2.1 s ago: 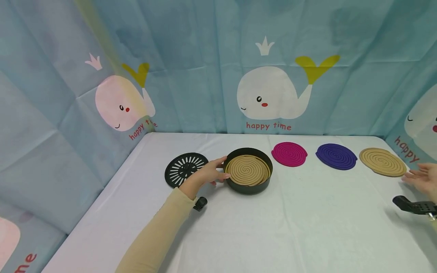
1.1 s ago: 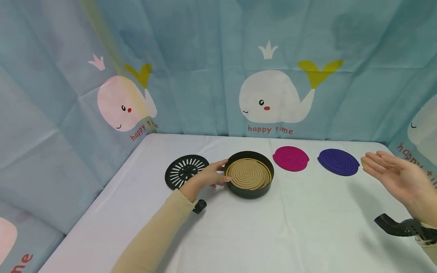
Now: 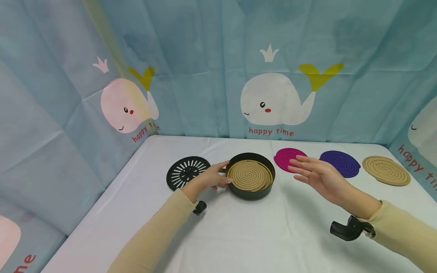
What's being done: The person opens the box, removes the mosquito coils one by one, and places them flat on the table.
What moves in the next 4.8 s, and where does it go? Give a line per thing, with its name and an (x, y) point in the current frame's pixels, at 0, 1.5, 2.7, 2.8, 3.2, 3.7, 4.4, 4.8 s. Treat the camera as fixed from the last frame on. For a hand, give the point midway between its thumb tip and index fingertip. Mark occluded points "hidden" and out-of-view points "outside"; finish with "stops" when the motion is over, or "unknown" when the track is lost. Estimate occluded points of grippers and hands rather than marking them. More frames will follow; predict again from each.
tan mosquito coil: (249, 176) (249, 176) (248, 175) (247, 175) (247, 174) (249, 173) (273, 167) (283, 164)
right hand: (299, 158) (262, 153) (262, 156) (262, 156) (253, 165) (254, 169) (281, 160) (292, 156)

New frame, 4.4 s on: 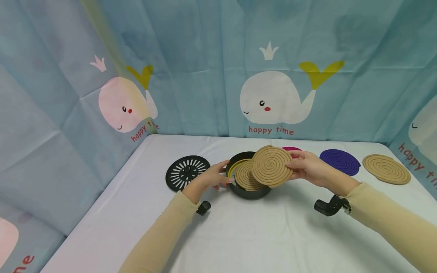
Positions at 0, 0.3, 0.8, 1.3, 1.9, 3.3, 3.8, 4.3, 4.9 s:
tan mosquito coil: (272, 166) (282, 164) (299, 166) (306, 176) (305, 189) (301, 196) stops
right hand: (280, 159) (292, 156) (307, 158) (312, 166) (310, 177) (305, 173) (301, 164) (282, 157) (263, 157)

